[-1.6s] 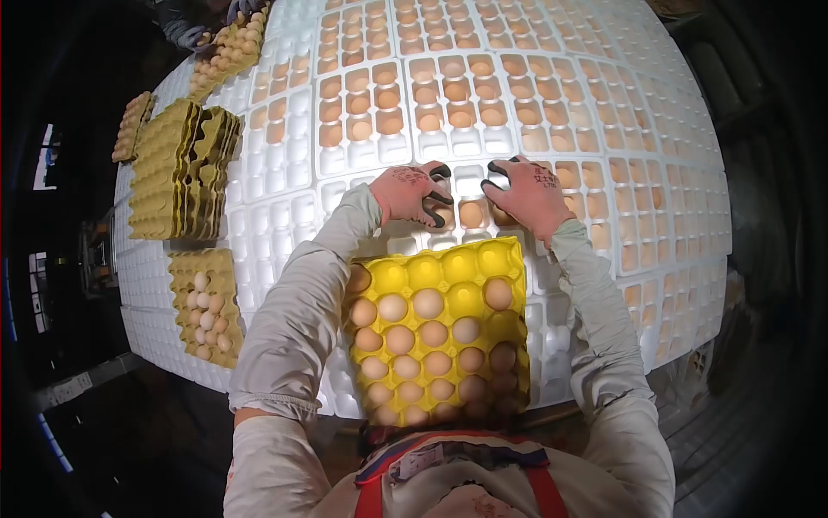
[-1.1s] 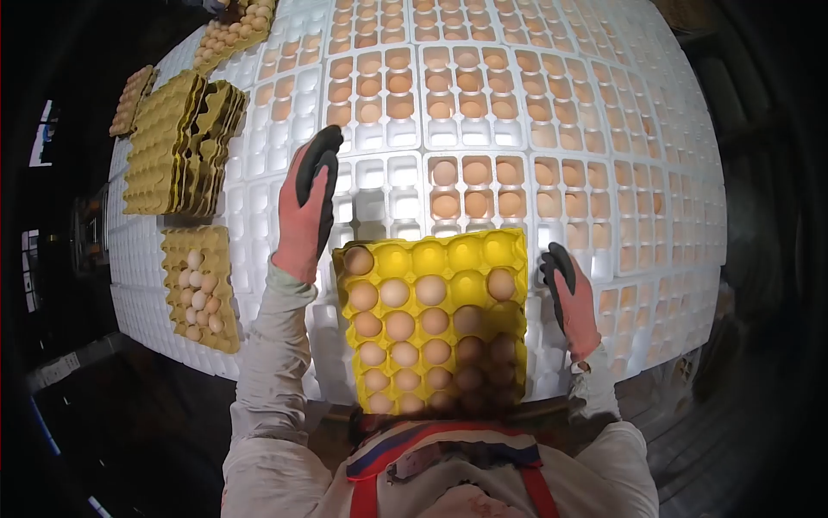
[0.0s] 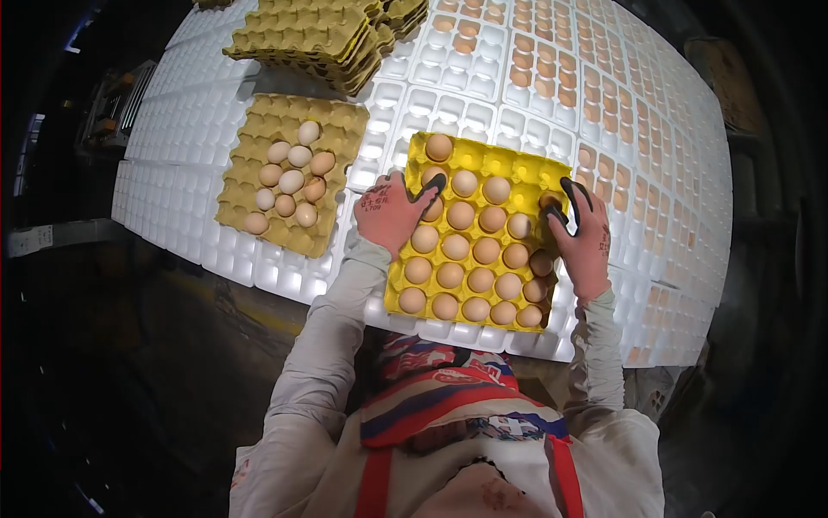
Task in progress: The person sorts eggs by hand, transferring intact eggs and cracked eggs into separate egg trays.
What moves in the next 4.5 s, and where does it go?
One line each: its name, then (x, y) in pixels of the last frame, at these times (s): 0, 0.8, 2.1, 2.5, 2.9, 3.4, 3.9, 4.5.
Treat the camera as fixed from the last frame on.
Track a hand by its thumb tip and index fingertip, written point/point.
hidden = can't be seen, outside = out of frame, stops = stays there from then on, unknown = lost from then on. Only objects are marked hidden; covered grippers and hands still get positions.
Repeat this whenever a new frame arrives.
handful of brown eggs: (446, 212) (430, 209) (510, 99) (510, 115) (540, 129) (524, 130) stops
handful of brown eggs: (506, 221) (502, 225) (572, 111) (598, 141) (594, 147) (560, 142) stops
left hand: (433, 188)/(401, 183) (426, 228)/(429, 186) (513, 81)/(519, 85) (511, 122)/(520, 109) (559, 138)/(578, 125) (443, 95)/(444, 74) (464, 198)/(479, 168) (492, 260)/(505, 237)
right hand: (550, 214)/(566, 181) (508, 239)/(505, 208) (577, 102)/(581, 96) (622, 141)/(609, 124) (615, 147)/(606, 131) (571, 143)/(574, 125) (544, 184)/(542, 159) (596, 274)/(590, 244)

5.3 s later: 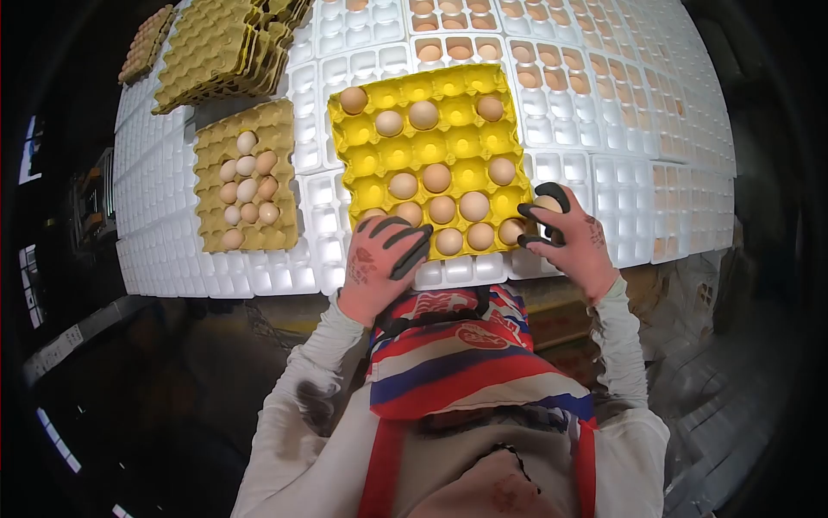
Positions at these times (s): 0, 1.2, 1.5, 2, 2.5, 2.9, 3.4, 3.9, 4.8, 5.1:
handful of three brown eggs: (533, 218) (540, 236) (548, 237) (660, 187) (637, 94) (642, 116) hidden hidden hidden hidden
handful of three brown eggs: (382, 228) (420, 214) (387, 220) (435, 200) (635, 132) (624, 133) (641, 168) hidden hidden hidden
handful of three brown eggs: hidden hidden hidden hidden (400, 241) (400, 241) (400, 241) (391, 248) (334, 221) (302, 100)
left hand: (421, 257)/(428, 231) (423, 220)/(416, 191) (395, 238)/(407, 198) (436, 181)/(437, 169) (612, 108)/(639, 116) (626, 152)/(627, 130) (648, 184)/(655, 169) (393, 252)/(339, 231) (339, 217)/(338, 191) (323, 116)/(315, 81)
right hand: (539, 244)/(535, 197) (577, 209)/(529, 206) (580, 219)/(549, 212) (680, 181)/(659, 168) (633, 105)/(633, 85) (694, 175)/(698, 157) (691, 211)/(687, 192) (453, 265)/(439, 233) (398, 136)/(380, 102) (385, 121)/(390, 96)

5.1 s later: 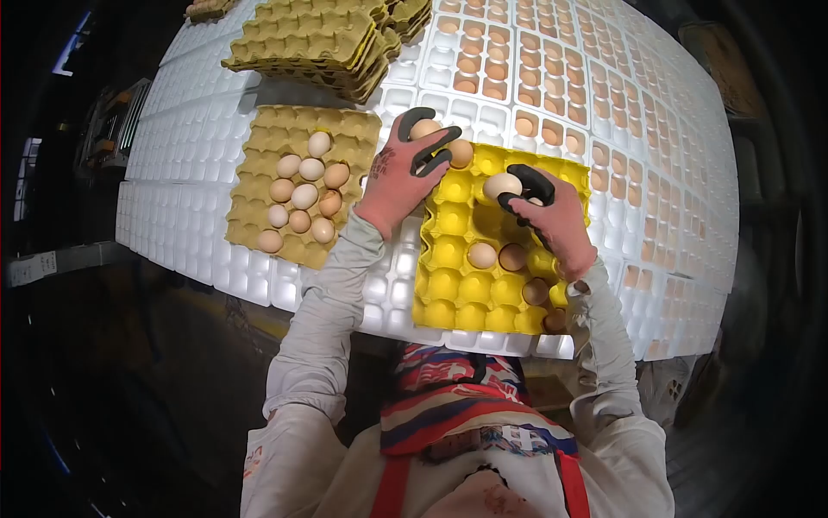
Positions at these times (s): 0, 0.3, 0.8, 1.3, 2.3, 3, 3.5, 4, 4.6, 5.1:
handful of three brown eggs: (433, 140) (464, 135) (675, 301) (696, 321) (666, 332) (671, 337) hidden hidden hidden hidden
handful of pale brown eggs: (514, 193) (583, 239) (671, 336) (685, 348) hidden hidden hidden hidden hidden hidden
light brown egg: (555, 321) (555, 321) (555, 321) (555, 321) (555, 321) (579, 320) (609, 303) (644, 341) hidden hidden
pinkish egg: (536, 291) (536, 291) (536, 291) (536, 291) (536, 291) (537, 293) (550, 282) (640, 306) (629, 300) (629, 300)
left hand: (446, 165)/(453, 127) (459, 159)/(467, 127) (661, 260)/(678, 287) (690, 287)/(694, 312) (652, 345)/(663, 338) (533, 313)/(551, 287) (543, 281)/(568, 282) (633, 321)/(646, 296) (575, 335)/(583, 303) (505, 222)/(509, 184)
right hand: (510, 200)/(511, 172) (596, 222)/(569, 209) (667, 334)/(678, 330) (686, 351)/(692, 348) (672, 364)/(673, 351) (579, 342)/(591, 306) (631, 314)/(616, 288) (642, 336)/(657, 328) (574, 218)/(573, 186) (519, 278)/(527, 245)

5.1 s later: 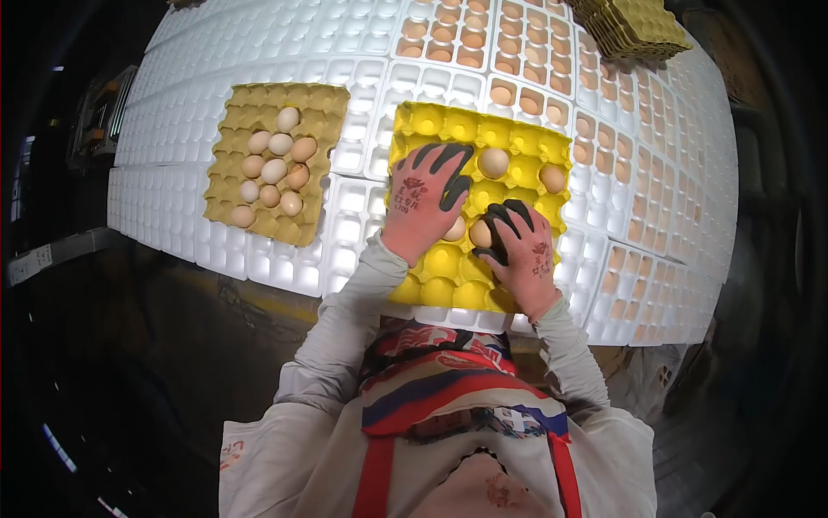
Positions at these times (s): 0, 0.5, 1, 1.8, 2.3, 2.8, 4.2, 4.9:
yellow egg tray: (476, 210) (476, 210) (476, 210) (476, 210) (475, 205) (484, 201) (305, 317) (331, 286)
cracked brown egg: (483, 233) (536, 228) (508, 263) (557, 261) (553, 244) (571, 268) hidden hidden
light brown egg: (540, 241) (540, 241) (540, 241) (546, 244) (534, 211) (564, 224) hidden hidden
brown egg: (552, 177) (552, 177) (552, 177) (552, 177) (552, 177) (552, 177) (552, 177) (315, 257)
left hand: (466, 193)/(469, 153) (487, 179)/(496, 143) (475, 271)/(486, 237) (441, 247)/(448, 209) (408, 243)/(396, 207) (385, 302)/(397, 250) (319, 350)/(308, 348) (321, 317)/(317, 310)
right hand: (485, 253)/(492, 217) (542, 242)/(532, 218) (522, 279)/(523, 244) (550, 261)/(561, 231) (548, 234)/(548, 192) (576, 237)/(560, 194) (368, 252)/(371, 248) (319, 257)/(308, 253)

